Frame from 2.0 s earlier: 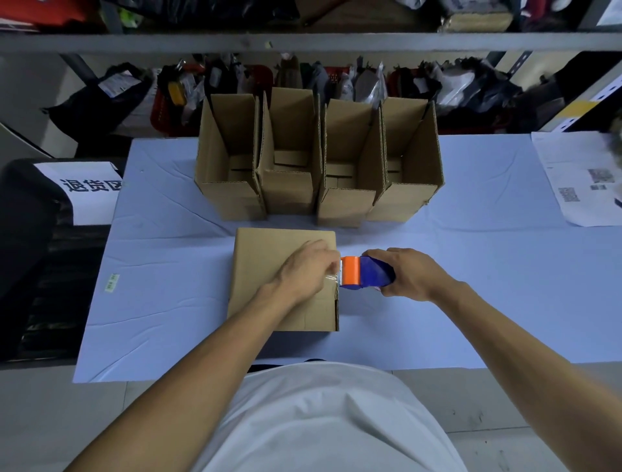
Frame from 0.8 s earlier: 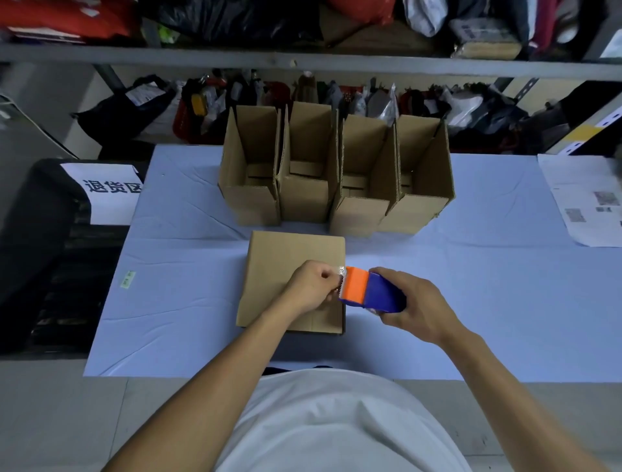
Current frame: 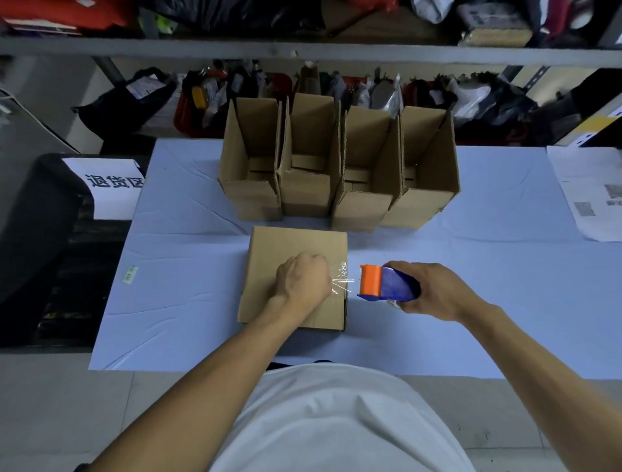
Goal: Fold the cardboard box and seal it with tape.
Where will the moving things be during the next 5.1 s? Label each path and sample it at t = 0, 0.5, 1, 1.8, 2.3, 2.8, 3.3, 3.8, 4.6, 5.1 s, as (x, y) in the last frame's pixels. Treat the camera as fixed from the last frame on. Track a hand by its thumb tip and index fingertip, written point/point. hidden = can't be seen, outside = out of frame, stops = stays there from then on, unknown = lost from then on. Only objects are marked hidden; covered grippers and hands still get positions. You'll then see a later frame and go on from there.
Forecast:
brown cardboard box: (294, 277) (299, 276) (296, 274) (296, 274) (296, 274) (298, 275) (297, 274) (295, 268) (272, 266) (282, 322)
blue and orange tape dispenser: (389, 284) (384, 287) (417, 314) (383, 295) (394, 303) (383, 301) (409, 304) (382, 290) (355, 311) (355, 311)
left hand: (317, 268)/(315, 272) (342, 286)/(346, 282) (340, 286)/(351, 277) (342, 276)/(343, 287) (320, 285)/(323, 296) (331, 282)/(329, 275) (340, 306)/(346, 296) (345, 304)/(349, 296) (306, 320)/(261, 284) (253, 299)/(254, 282)
right hand: (395, 306)/(383, 268) (392, 309)/(378, 278) (403, 314)/(405, 309) (376, 311)/(373, 274) (395, 318)/(388, 283) (389, 319)/(377, 286) (399, 314)/(408, 296) (373, 300)/(377, 283) (321, 272)/(321, 245) (313, 283)/(313, 278)

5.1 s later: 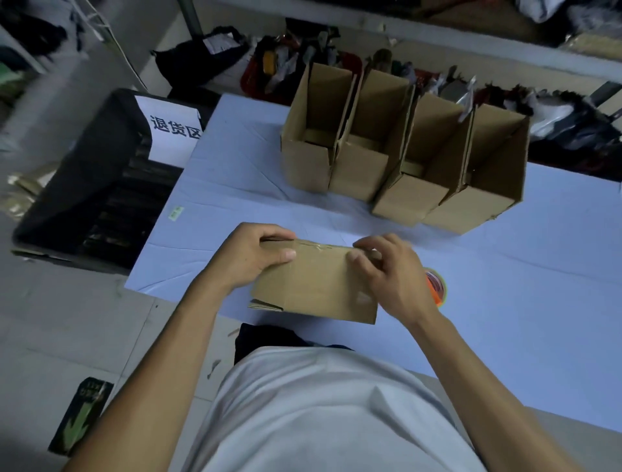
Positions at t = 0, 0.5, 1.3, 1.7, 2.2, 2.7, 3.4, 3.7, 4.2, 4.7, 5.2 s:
brown cardboard box: (316, 281) (320, 283) (318, 314) (319, 307) (320, 302) (320, 301) (318, 306) (316, 305) (319, 306) (317, 307) (321, 299)
left hand: (294, 253)/(297, 237) (307, 243)/(309, 238) (330, 291)/(325, 276) (310, 291)/(314, 290) (314, 291)/(309, 295) (313, 288)/(312, 291) (317, 286)/(305, 254) (313, 294)/(310, 252) (307, 293)/(309, 275) (308, 298)/(313, 290) (323, 269)/(320, 260)
right hand: (354, 252)/(353, 248) (333, 244)/(325, 246) (325, 296)/(315, 286) (326, 292)/(316, 282) (332, 297)/(323, 286) (321, 293)/(316, 289) (319, 295)/(326, 264) (315, 294)/(322, 265) (314, 288)/(340, 292) (316, 302)/(318, 268) (318, 339)/(325, 262)

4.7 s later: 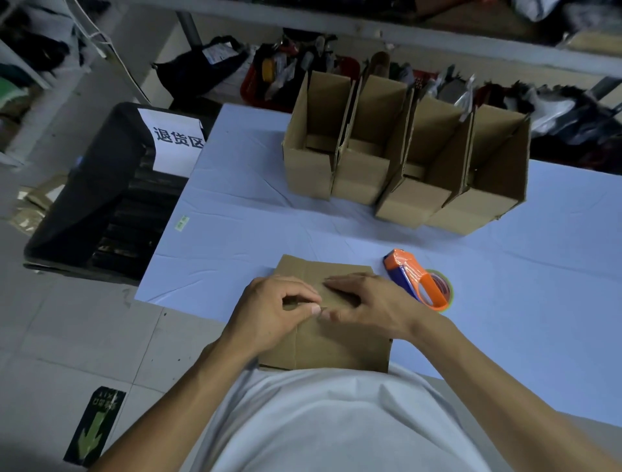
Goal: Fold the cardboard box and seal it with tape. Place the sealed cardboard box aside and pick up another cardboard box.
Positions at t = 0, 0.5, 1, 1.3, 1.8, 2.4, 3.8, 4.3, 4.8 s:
brown cardboard box: (326, 315) (329, 306) (363, 274) (333, 267) (234, 231) (225, 107) (239, 118) stops
brown cardboard box: (317, 135) (317, 135) (317, 135) (317, 135) (317, 135) (317, 135) (302, 241) (293, 270) (297, 261)
left hand: (316, 307)/(320, 299) (330, 278)/(327, 269) (303, 235)/(286, 221) (287, 248)/(285, 222) (196, 234)/(165, 185) (181, 109)/(176, 103) (264, 201)/(272, 184) (265, 223)/(273, 206) (286, 248)/(286, 188)
right hand: (324, 310)/(324, 275) (327, 347)/(331, 270) (424, 269)/(396, 258) (391, 263)/(371, 258) (266, 228)/(271, 175) (248, 111)/(249, 101) (347, 240)/(343, 234) (330, 232)/(349, 219) (343, 218)/(327, 220)

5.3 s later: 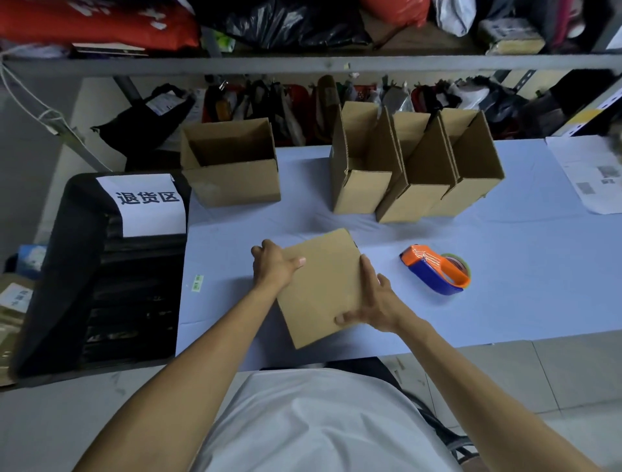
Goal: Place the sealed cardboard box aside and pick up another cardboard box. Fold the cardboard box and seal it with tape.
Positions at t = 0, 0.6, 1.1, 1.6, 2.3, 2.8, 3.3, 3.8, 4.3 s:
blue and orange tape dispenser: (435, 270) (435, 270) (435, 270) (437, 263) (445, 256) (440, 256) (433, 257) (469, 264) (469, 264)
brown cardboard box: (322, 287) (315, 282) (326, 262) (354, 261) (353, 262) (354, 263) (356, 258) (369, 247) (374, 244)
left hand: (304, 259)/(276, 252) (311, 293)/(288, 227) (334, 282)/(300, 229) (376, 278)/(345, 232) (405, 274)/(372, 227) (405, 279)/(377, 226) (415, 295)/(382, 237) (395, 272)/(380, 229) (393, 284)/(377, 241)
right hand: (338, 320)/(363, 254) (336, 328)/(343, 264) (360, 279)/(361, 265) (447, 281)/(430, 255) (451, 248)/(447, 239) (442, 249)/(443, 235) (441, 273)/(430, 253) (412, 288)/(404, 244) (419, 274)/(407, 247)

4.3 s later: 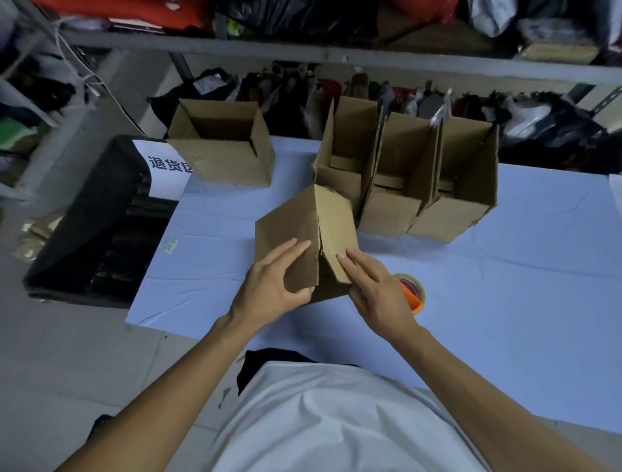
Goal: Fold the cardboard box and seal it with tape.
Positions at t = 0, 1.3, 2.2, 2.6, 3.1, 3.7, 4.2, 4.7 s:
blue and orange tape dispenser: (406, 292) (400, 282) (400, 275) (394, 267) (392, 269) (390, 268) (392, 274) (389, 277)
left hand: (310, 288)/(306, 240) (355, 304)/(349, 263) (356, 253)/(364, 260) (356, 246)/(368, 252) (356, 253)/(363, 257) (358, 260)/(366, 260) (341, 262)/(356, 267) (356, 260)/(357, 257)
right hand: (351, 287)/(343, 255) (420, 294)/(407, 255) (400, 299)/(405, 260) (392, 296)/(399, 251) (391, 299)/(397, 253) (388, 298)/(394, 251) (394, 302)/(395, 256) (391, 305)/(392, 260)

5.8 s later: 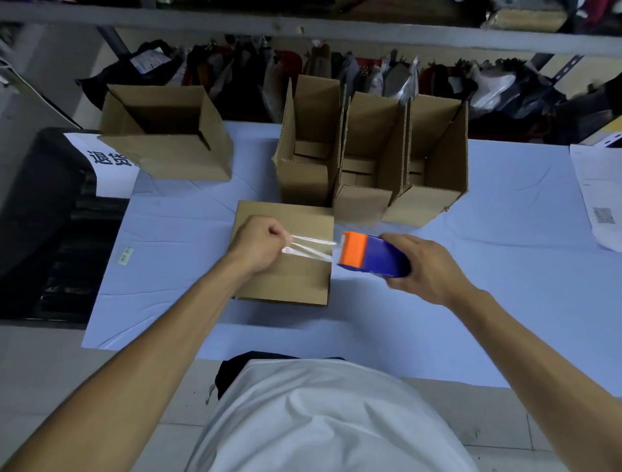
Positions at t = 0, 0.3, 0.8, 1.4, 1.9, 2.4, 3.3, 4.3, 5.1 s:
blue and orange tape dispenser: (374, 255) (393, 253) (388, 253) (383, 277) (382, 261) (368, 283) (379, 270) (386, 262) (372, 262)
left hand: (286, 241)/(289, 244) (292, 239)/(290, 245) (303, 240)/(297, 243) (330, 258)/(337, 259) (315, 245)/(324, 248) (327, 276)/(334, 278) (319, 260)/(318, 266) (303, 253)/(295, 258) (299, 251)/(291, 249)
right hand: (382, 281)/(379, 239) (401, 279)/(396, 239) (399, 275)/(394, 238) (373, 276)/(377, 268) (382, 287)/(385, 250) (373, 309)/(369, 264) (386, 296)/(378, 255) (386, 286)/(386, 252) (381, 285)/(375, 250)

